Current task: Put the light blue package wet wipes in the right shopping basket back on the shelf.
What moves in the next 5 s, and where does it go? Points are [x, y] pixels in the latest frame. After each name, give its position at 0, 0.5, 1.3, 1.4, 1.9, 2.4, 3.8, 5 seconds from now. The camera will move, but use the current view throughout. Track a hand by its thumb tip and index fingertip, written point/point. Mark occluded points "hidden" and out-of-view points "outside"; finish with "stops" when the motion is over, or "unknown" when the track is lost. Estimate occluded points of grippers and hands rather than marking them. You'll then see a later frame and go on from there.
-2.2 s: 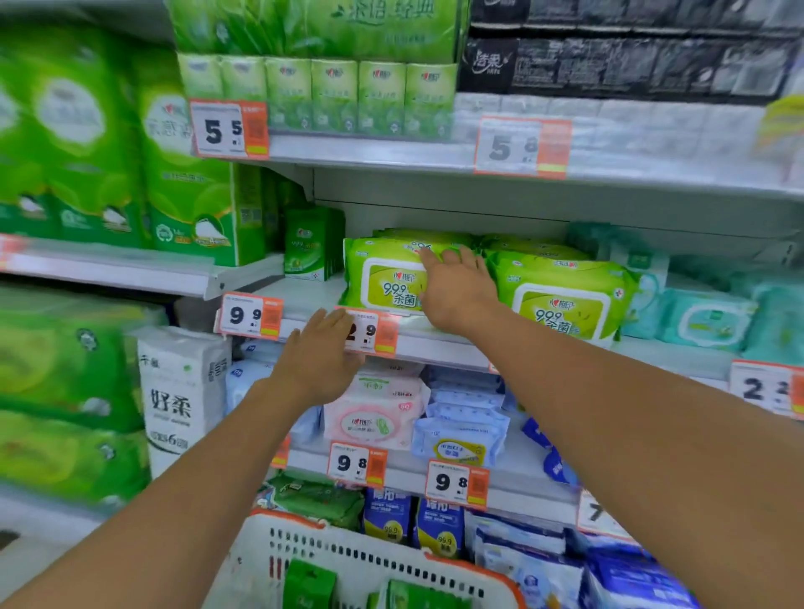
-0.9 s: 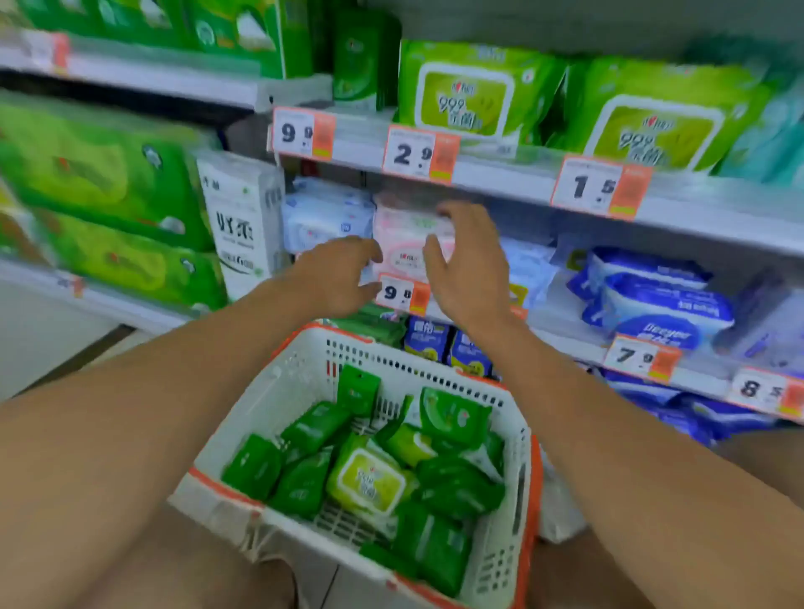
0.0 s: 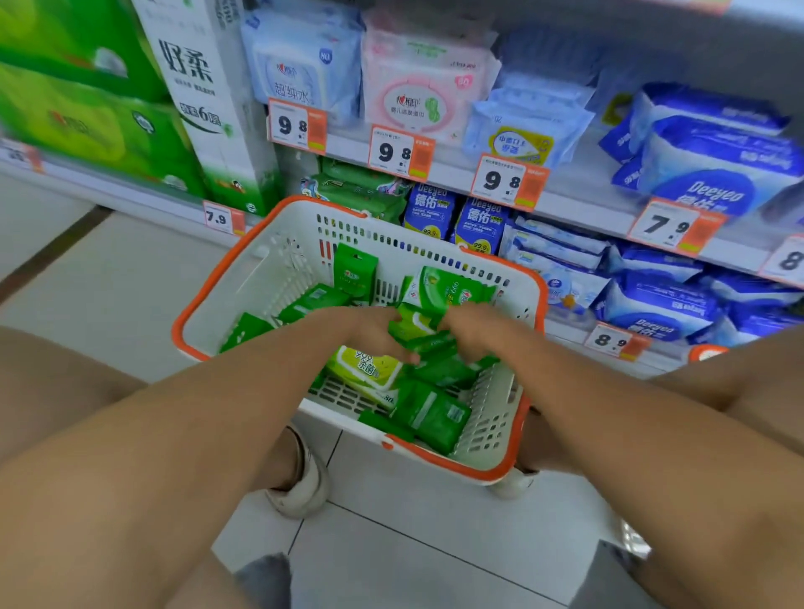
small green wet wipes packet: [314, 304] [362, 287] [359, 247] [373, 231] [368, 219] [390, 246] [332, 269] outside
small green wet wipes packet: [442, 358] [463, 339] [428, 279] [431, 274] [420, 234] [454, 266] [368, 302] hidden
small green wet wipes packet: [431, 414] [431, 414] [431, 414] [431, 414] [431, 414] [431, 414] [431, 383] outside
left hand: [419, 361]/[399, 317] [396, 309]/[364, 305] [340, 244]/[350, 247] [352, 255]/[361, 237] [379, 236]/[364, 246] [398, 251]/[368, 281] [348, 275]/[323, 265] outside
right hand: [470, 361]/[448, 340] [447, 320]/[449, 295] [429, 274]/[434, 254] [432, 258]/[436, 258] [440, 218]/[434, 218] [451, 210]/[459, 226] [416, 377]/[442, 362] outside

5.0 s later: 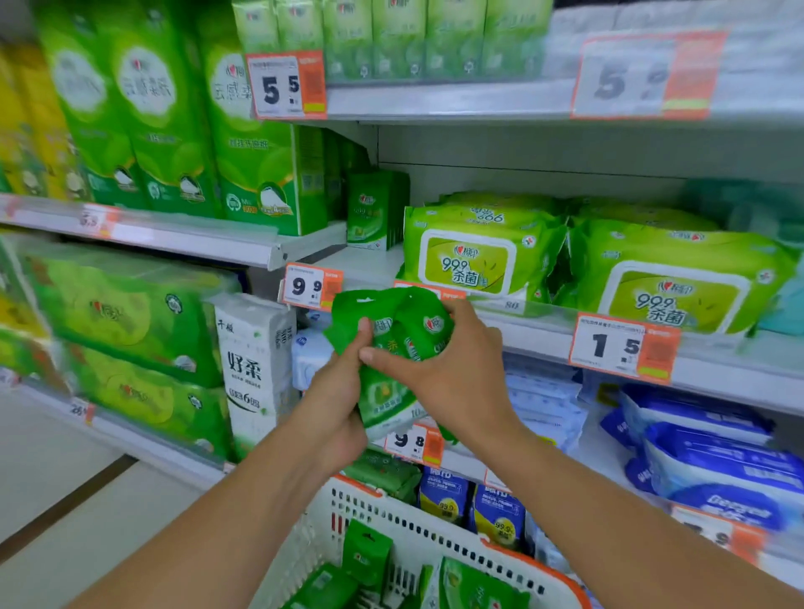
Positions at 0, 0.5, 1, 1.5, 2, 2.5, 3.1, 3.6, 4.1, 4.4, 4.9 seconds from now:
small green wet wipes packet: [374, 358] [380, 363] [348, 339] [369, 328] hidden hidden hidden hidden hidden hidden hidden
small green wet wipes packet: [425, 326] [435, 363] [444, 362] [422, 364] [326, 204] [341, 209] [342, 215] hidden hidden hidden hidden
small green wet wipes packet: outside outside outside outside outside outside outside outside outside outside [324, 518]
small green wet wipes packet: outside outside outside outside outside outside outside outside outside outside [347, 562]
left hand: [375, 322]/[401, 331] [399, 363]/[387, 330] [407, 358]/[369, 332] [449, 375]/[404, 329] [356, 234]/[336, 190] [331, 267]/[323, 239] [323, 277]/[316, 244] [337, 518]/[323, 509] outside outside [325, 509]/[326, 509]
right hand: [360, 354]/[421, 308] [400, 366]/[408, 338] [475, 300]/[470, 334] [453, 300]/[447, 309] [344, 226]/[356, 213] [347, 248]/[366, 238] [338, 210]/[358, 225] [316, 493]/[318, 479] outside outside [367, 494]/[363, 507]

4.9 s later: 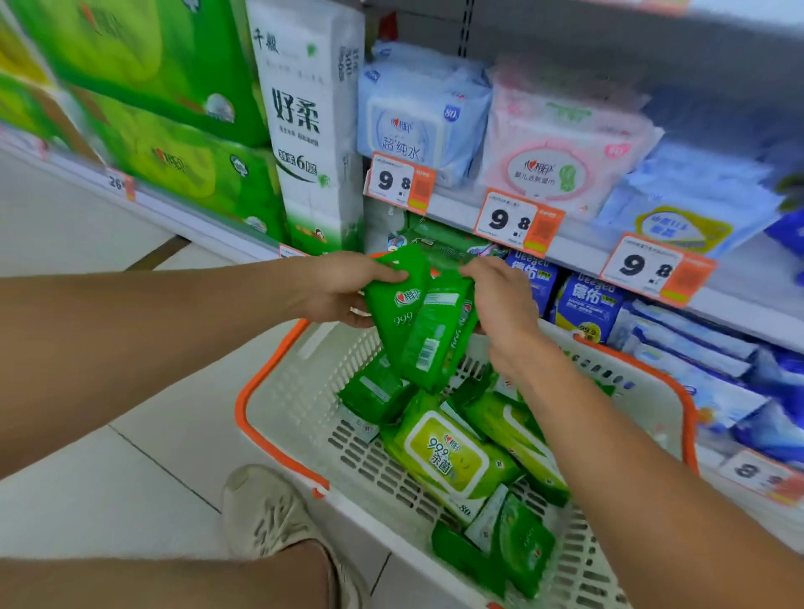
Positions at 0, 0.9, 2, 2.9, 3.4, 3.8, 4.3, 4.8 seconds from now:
large lime-green wet wipes pack: [446, 453] [446, 453] [446, 453] [446, 453] [466, 466] [431, 455] [421, 416] hidden
small green wet wipes packet: [397, 299] [446, 329] hidden hidden hidden hidden hidden hidden
small green wet wipes packet: [438, 331] [465, 345] outside outside stops
left hand: [410, 281]/[409, 283] [475, 354]/[474, 305] outside outside [424, 476]/[425, 469] unknown
right hand: [466, 267]/[459, 281] [465, 238]/[470, 261] outside outside [483, 503]/[503, 488] [443, 450]/[473, 457] [464, 392]/[493, 379] unknown

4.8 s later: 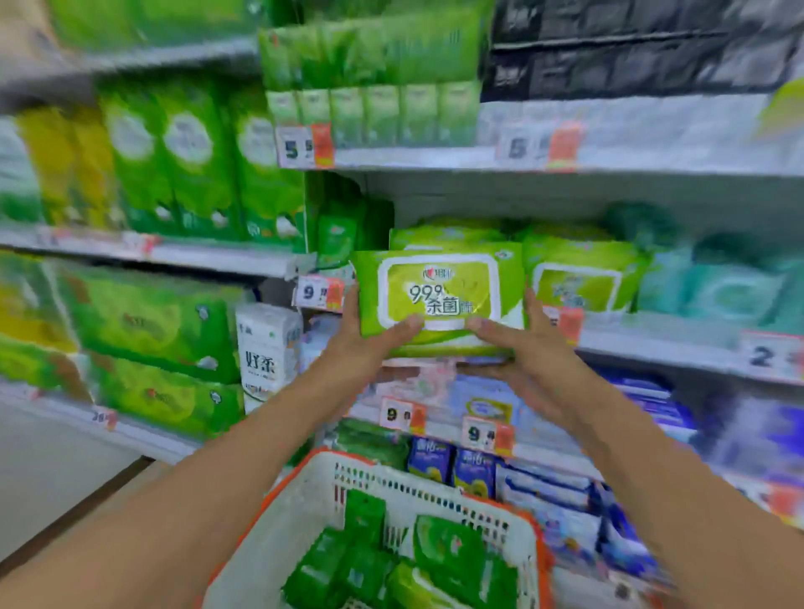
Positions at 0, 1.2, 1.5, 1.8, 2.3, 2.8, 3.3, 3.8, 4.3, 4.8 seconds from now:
large lime-green wet wipes pack: [440, 296] [559, 203] [557, 203] [560, 199] stops
small green wet wipes packet: [446, 547] [446, 547] [446, 547] [446, 547] [446, 547] [446, 547] [421, 538] [374, 547] [369, 429] [378, 341]
small green wet wipes packet: [495, 581] hidden hidden hidden hidden hidden hidden [445, 579] [445, 434] [395, 382]
left hand: [420, 321]/[383, 277] [540, 201]/[519, 184] [539, 206]/[517, 186] [540, 206]/[518, 185] [525, 220]/[516, 207] outside/[378, 569] [387, 511]/[384, 539] [374, 562]/[368, 560] [373, 463]/[365, 450] [380, 360]/[401, 354]
right hand: [470, 324]/[506, 268] [579, 208]/[604, 196] [581, 209]/[610, 189] [586, 213]/[612, 190] [577, 234]/[588, 232] outside/[471, 541] [454, 561]/[438, 528] outside/[459, 565] [433, 428]/[430, 449] [442, 325]/[414, 385]

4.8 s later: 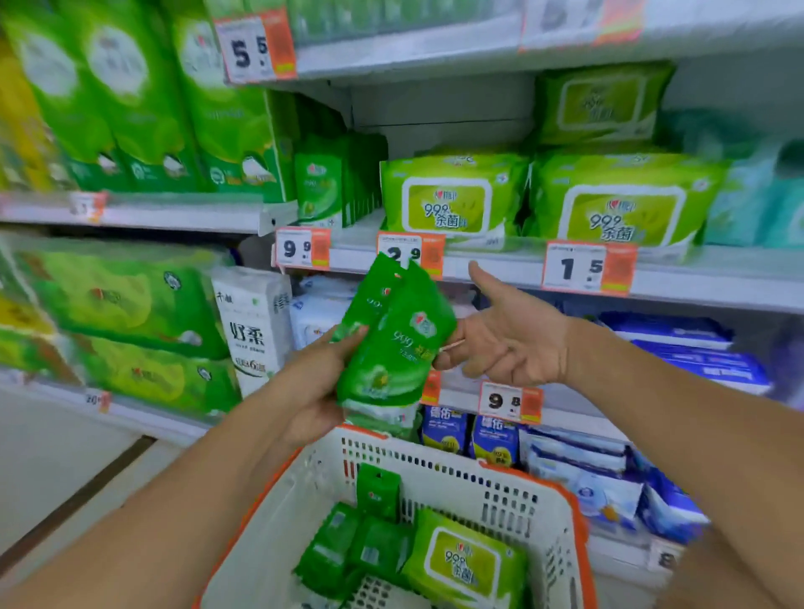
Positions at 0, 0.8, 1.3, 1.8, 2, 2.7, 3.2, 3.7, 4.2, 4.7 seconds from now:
small green wet wipes packet: [373, 301] [351, 262] [338, 239] hidden hidden hidden hidden hidden hidden hidden
small green wet wipes packet: [400, 352] [348, 347] [364, 303] [294, 150] [308, 182] hidden hidden hidden hidden hidden
small green wet wipes packet: outside outside outside outside outside outside outside outside outside [318, 552]
small green wet wipes packet: outside outside outside outside outside outside outside outside [368, 566] [304, 504]
small green wet wipes packet: [378, 491] [378, 491] [378, 491] [378, 491] [378, 491] [378, 491] [378, 491] [378, 491] [378, 491] [361, 490]
left hand: [379, 326]/[405, 316] [325, 318]/[354, 317] [366, 318]/[363, 298] [286, 176]/[268, 151] [304, 232]/[291, 206] [381, 450]/[379, 440] outside outside/[354, 594] [366, 540]/[373, 550] [324, 523]/[324, 507]
right hand: [457, 276]/[425, 355] [358, 316]/[358, 362] [393, 272]/[382, 274] [303, 174]/[323, 158] [316, 209]/[330, 213] [395, 472]/[396, 463] outside outside [372, 555]/[376, 546] [359, 491]/[381, 481]

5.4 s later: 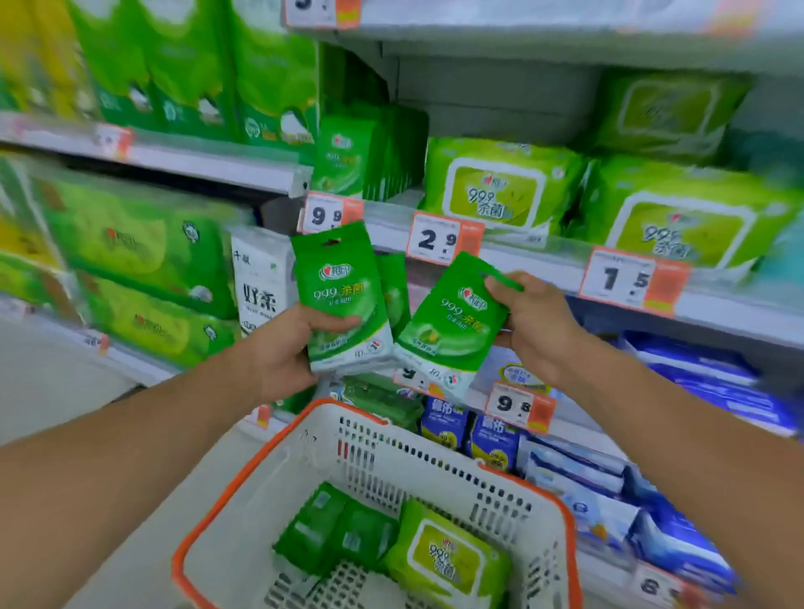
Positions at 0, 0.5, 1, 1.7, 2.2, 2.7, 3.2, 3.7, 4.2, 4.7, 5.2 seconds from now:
small green wet wipes packet: [392, 295] [308, 225] [251, 194] hidden hidden hidden hidden hidden hidden hidden hidden
small green wet wipes packet: [340, 296] [263, 225] [208, 191] [389, 158] [407, 128] [433, 157] [431, 161] [432, 153] [438, 160] [437, 158] [401, 161]
small green wet wipes packet: [455, 324] [426, 232] [333, 152] [342, 152] stops
left hand: [359, 326]/[376, 309] [295, 240]/[288, 246] [262, 215]/[227, 217] [390, 186]/[367, 146] [387, 194]/[367, 158] [375, 192]/[362, 161] [373, 195]/[360, 160] [374, 195]/[360, 163] [373, 199]/[360, 165] [372, 199]/[358, 165] [359, 287]/[364, 252]
right hand: [485, 280]/[482, 286] [458, 166]/[462, 176] [345, 121]/[348, 132] [395, 168]/[394, 152] [404, 134]/[421, 127] [439, 153]/[457, 104] [448, 148]/[445, 124] [432, 176]/[430, 161] [446, 149]/[441, 117] [441, 151]/[438, 112] [384, 144]/[389, 123]

